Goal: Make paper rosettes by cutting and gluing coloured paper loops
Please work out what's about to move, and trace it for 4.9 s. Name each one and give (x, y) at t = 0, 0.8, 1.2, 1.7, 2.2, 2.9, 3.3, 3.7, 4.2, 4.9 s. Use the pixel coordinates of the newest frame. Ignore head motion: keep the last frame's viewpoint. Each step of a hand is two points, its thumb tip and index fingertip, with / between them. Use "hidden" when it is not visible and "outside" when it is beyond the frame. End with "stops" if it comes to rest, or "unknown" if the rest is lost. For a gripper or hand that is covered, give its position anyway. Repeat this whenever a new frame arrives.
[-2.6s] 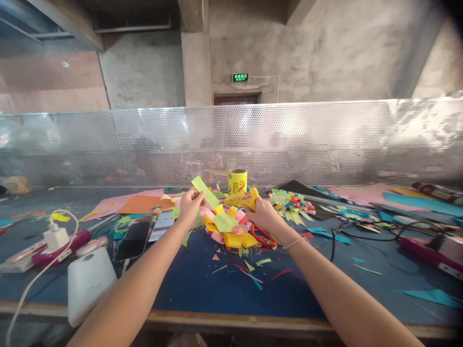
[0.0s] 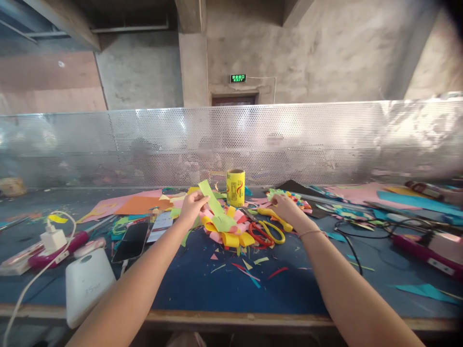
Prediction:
light green paper strip: (210, 197) (223, 199) (225, 200) stops
left hand: (211, 197)/(208, 198) (225, 204)/(222, 204) (229, 206)/(221, 208) (223, 208)/(224, 203) stops

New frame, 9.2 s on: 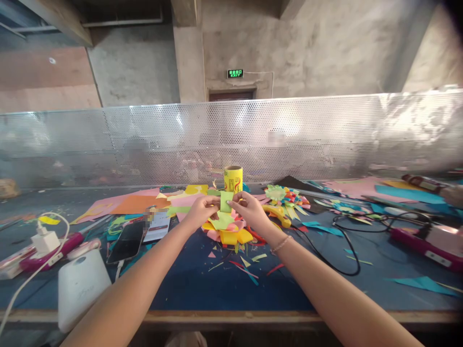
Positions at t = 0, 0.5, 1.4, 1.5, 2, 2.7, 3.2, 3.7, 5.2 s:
left hand: (218, 209)/(226, 202) (218, 212)/(229, 205) (228, 211)/(221, 207) (230, 214)/(222, 208) (230, 212)/(224, 210) (229, 212)/(223, 211) (229, 211)/(222, 210) stops

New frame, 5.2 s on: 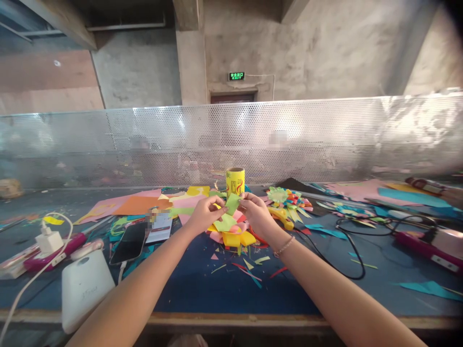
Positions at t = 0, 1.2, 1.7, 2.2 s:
light green paper strip: (232, 203) (222, 196) (217, 193) (217, 194)
left hand: (230, 210)/(223, 209) (219, 201)/(214, 204) (215, 199)/(211, 200) (212, 199)/(209, 200)
right hand: (239, 200)/(242, 201) (280, 216)/(283, 218) unknown

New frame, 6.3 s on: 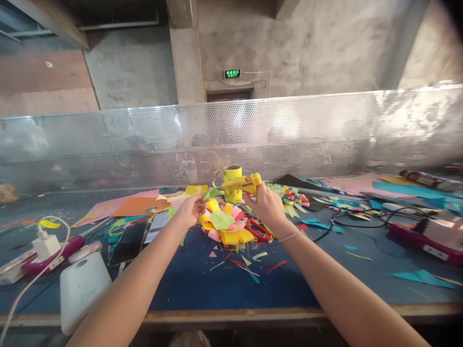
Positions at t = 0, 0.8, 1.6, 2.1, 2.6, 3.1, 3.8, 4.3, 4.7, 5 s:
yellow hot glue gun: (246, 183) (242, 185) (243, 184) (249, 179) (249, 182) (248, 182) (245, 183) (243, 186) (247, 182) (261, 186)
right hand: (246, 193)/(252, 189) (246, 194)/(252, 194) (247, 193)/(254, 191) (248, 190)/(256, 187) (246, 191)/(254, 186) (249, 193)/(254, 189) (249, 194)/(252, 192) (248, 195)/(251, 194) (248, 194)/(253, 190) (259, 193)/(264, 192)

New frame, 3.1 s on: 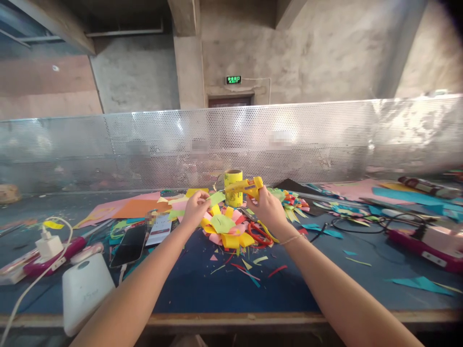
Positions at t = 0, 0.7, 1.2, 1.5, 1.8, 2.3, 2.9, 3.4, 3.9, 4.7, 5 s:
light green paper strip: (216, 198) (213, 196) (209, 194) (212, 195) (212, 194) (213, 195) (220, 207) (219, 206) (226, 200) (243, 195) (245, 194)
yellow hot glue gun: (249, 187) (246, 188) (244, 190) (248, 187) (261, 191) (277, 211) (283, 215) stops
left hand: (210, 201)/(209, 200) (209, 198)/(207, 198) (205, 196)/(202, 196) (206, 198)/(204, 197) (208, 198)/(204, 198) (212, 201)/(207, 202) (217, 212)/(213, 211) (217, 211)/(212, 211) (223, 209)/(220, 210) (205, 236)/(214, 224) (213, 230)/(220, 217)
right hand: (249, 197)/(254, 194) (250, 198)/(253, 197) (248, 200)/(251, 198) (248, 198)/(253, 194) (259, 197)/(264, 196) (277, 211)/(277, 211) (227, 235)/(218, 238) (243, 215)/(238, 218) (224, 210)/(225, 212) (246, 201)/(246, 201) (247, 200)/(248, 199)

